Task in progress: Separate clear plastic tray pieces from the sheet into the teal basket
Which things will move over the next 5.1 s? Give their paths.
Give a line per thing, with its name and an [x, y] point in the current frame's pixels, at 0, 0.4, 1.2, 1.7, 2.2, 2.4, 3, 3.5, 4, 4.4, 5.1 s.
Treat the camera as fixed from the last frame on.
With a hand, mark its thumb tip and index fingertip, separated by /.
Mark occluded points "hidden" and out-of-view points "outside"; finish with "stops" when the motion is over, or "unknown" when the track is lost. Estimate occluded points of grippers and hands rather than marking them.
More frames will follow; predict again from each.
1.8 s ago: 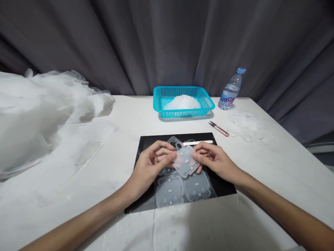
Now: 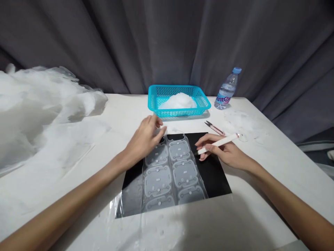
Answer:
white craft knife: [217, 144] [211, 154] [210, 162] [208, 159] [210, 161] [213, 160] [213, 160] [221, 154] [213, 163] [207, 170] [221, 147]
clear plastic tray piece: [179, 149] [179, 149] [179, 149] [179, 149] [179, 149] [179, 149] [179, 149] [179, 149] [179, 149] [179, 149] [184, 134]
left hand: [169, 129]/[164, 129] [185, 170]/[186, 152] [186, 171]/[184, 150] [187, 172]/[185, 150] [187, 171]/[185, 149] [187, 171]/[185, 150] [187, 171]/[186, 150] [186, 170]/[185, 148] [187, 170]/[185, 149] [186, 165]/[184, 142] [179, 136]/[183, 151]
right hand: [203, 145]/[199, 149] [193, 158]/[188, 157] [193, 164]/[190, 165] [191, 163]/[189, 164] [193, 162]/[188, 166] [198, 161]/[193, 164] [195, 162]/[192, 164] [201, 158]/[199, 159] [195, 163]/[191, 165] [189, 163]/[183, 160] [196, 140]/[189, 138]

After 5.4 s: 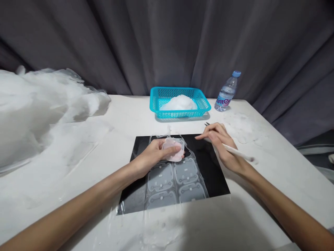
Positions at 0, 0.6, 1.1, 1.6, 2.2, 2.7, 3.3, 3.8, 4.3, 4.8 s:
white craft knife: [232, 151] [198, 155] [205, 149] [198, 150] [199, 142] [214, 172] [211, 169] [189, 100] [194, 146] [186, 162]
clear plastic tray piece: [174, 149] [175, 154] [175, 157] [180, 157] [183, 157] [184, 156] [181, 162] [176, 102] hidden hidden
left hand: [185, 147]/[184, 151] [188, 151]/[184, 157] [187, 150]/[181, 157] [186, 153]/[181, 161] [182, 160]/[190, 155] [181, 160]/[190, 156] [179, 152]/[183, 160] [161, 175]/[165, 156] [161, 173]/[162, 158] [162, 176]/[164, 155]
right hand: [205, 137]/[193, 140] [186, 150]/[187, 153] [189, 146]/[184, 144] [187, 149]/[187, 153] [194, 136]/[190, 135] [193, 159]/[192, 157] [190, 155]/[187, 151] [180, 95]/[181, 99] [174, 142]/[171, 150] [165, 168]/[164, 169]

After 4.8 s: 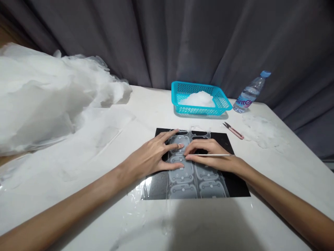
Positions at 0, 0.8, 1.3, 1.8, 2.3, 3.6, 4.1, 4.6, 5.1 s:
white craft knife: [210, 155] [205, 159] [212, 157] [214, 161] [216, 157] [226, 122] [237, 131] [195, 148] [199, 145]
clear plastic tray piece: [180, 144] [180, 144] [180, 144] [180, 144] [180, 144] [193, 127] [181, 161] [181, 166] [182, 164]
left hand: [182, 166]/[183, 147] [184, 167]/[183, 146] [183, 168]/[183, 147] [183, 167]/[184, 147] [183, 168]/[184, 147] [186, 158]/[180, 133] [189, 145]/[187, 148] [190, 160]/[179, 156] [188, 154]/[181, 162]
right hand: [188, 159]/[186, 159] [188, 160]/[185, 162] [192, 159]/[190, 161] [193, 159]/[190, 161] [194, 159]/[192, 160] [201, 117]/[200, 122] [211, 124]/[194, 136] [180, 149]/[184, 150] [181, 149]/[187, 152]

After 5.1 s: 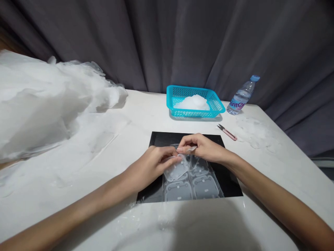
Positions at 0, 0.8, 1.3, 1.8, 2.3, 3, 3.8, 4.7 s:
white craft knife: [192, 149] [195, 149] [191, 150] [189, 155] [210, 154] [217, 121] [239, 154] [227, 171]
clear plastic tray sheet: [190, 174] [189, 173] [190, 175] [191, 175] [191, 174] [189, 173] [182, 170] [184, 168]
clear plastic tray piece: [176, 167] [172, 158] [173, 161] [181, 167] [178, 158] [195, 118] hidden hidden
clear plastic tray piece: [199, 167] [199, 167] [199, 167] [199, 167] [199, 167] [198, 165] [194, 157] [195, 153]
left hand: [182, 158]/[175, 165] [179, 151]/[172, 150] [179, 153]/[173, 153] [181, 175]/[187, 175] [179, 157]/[179, 156] [186, 181]/[190, 159] [187, 172]/[193, 156] [197, 180]/[198, 155]
right hand: [175, 153]/[182, 155] [184, 149]/[185, 151] [184, 158]/[183, 158] [188, 152]/[186, 154] [188, 151]/[187, 147] [203, 111]/[204, 112] [221, 142]/[209, 153] [205, 171]/[201, 171]

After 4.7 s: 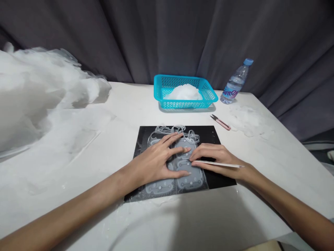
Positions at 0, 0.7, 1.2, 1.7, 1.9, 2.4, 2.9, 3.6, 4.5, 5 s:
white craft knife: [218, 164] [219, 166] [229, 162] [219, 165] [216, 172] [216, 133] [219, 142] [198, 141] [195, 135] [210, 151]
clear plastic tray piece: [185, 148] [185, 148] [185, 148] [185, 148] [185, 148] [189, 135] [177, 143] [174, 149] [179, 153] [177, 144]
left hand: [189, 175]/[189, 149] [189, 175]/[189, 150] [188, 168]/[189, 150] [189, 166]/[189, 149] [189, 166]/[191, 147] [189, 166]/[184, 130] [177, 126]/[184, 151] [183, 144]/[178, 148] [179, 147]/[181, 155] [173, 140]/[181, 143]
right hand: [196, 165]/[192, 165] [197, 165]/[193, 166] [204, 163]/[200, 164] [198, 165]/[193, 165] [193, 164]/[189, 161] [195, 127]/[193, 132] [189, 146]/[181, 146] [178, 141]/[185, 146] [190, 127]/[191, 131] [190, 143]/[192, 144]

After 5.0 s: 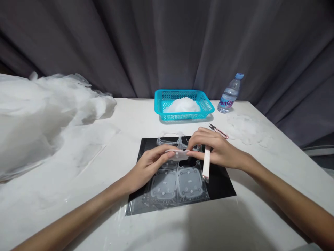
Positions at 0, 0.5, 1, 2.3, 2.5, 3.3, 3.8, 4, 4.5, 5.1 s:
white craft knife: [207, 162] [207, 163] [205, 161] [204, 165] [205, 155] [200, 153] stops
clear plastic tray piece: [177, 155] [174, 154] [176, 154] [173, 152] [171, 153] [173, 157] [174, 162] [171, 164] [172, 163] [169, 166]
pink thread snips: [219, 131] [219, 131] [219, 131] [219, 131] [219, 131] [219, 131] [219, 131] [217, 130] [214, 122] [192, 162]
left hand: [173, 152]/[180, 154] [177, 149]/[182, 152] [176, 149]/[181, 153] [176, 153]/[170, 140] [177, 156]/[164, 140] [178, 155]/[175, 153] [178, 161]/[179, 163] [177, 160]/[177, 162] [178, 159]/[178, 163] [179, 163]/[177, 166]
right hand: [188, 155]/[190, 155] [188, 155]/[182, 146] [187, 153]/[186, 154] [190, 152]/[182, 150] [190, 144]/[185, 139] [183, 159]/[184, 160] [200, 138]/[200, 135] [214, 129]/[216, 128] [218, 122]/[216, 130] [196, 164]/[187, 158]

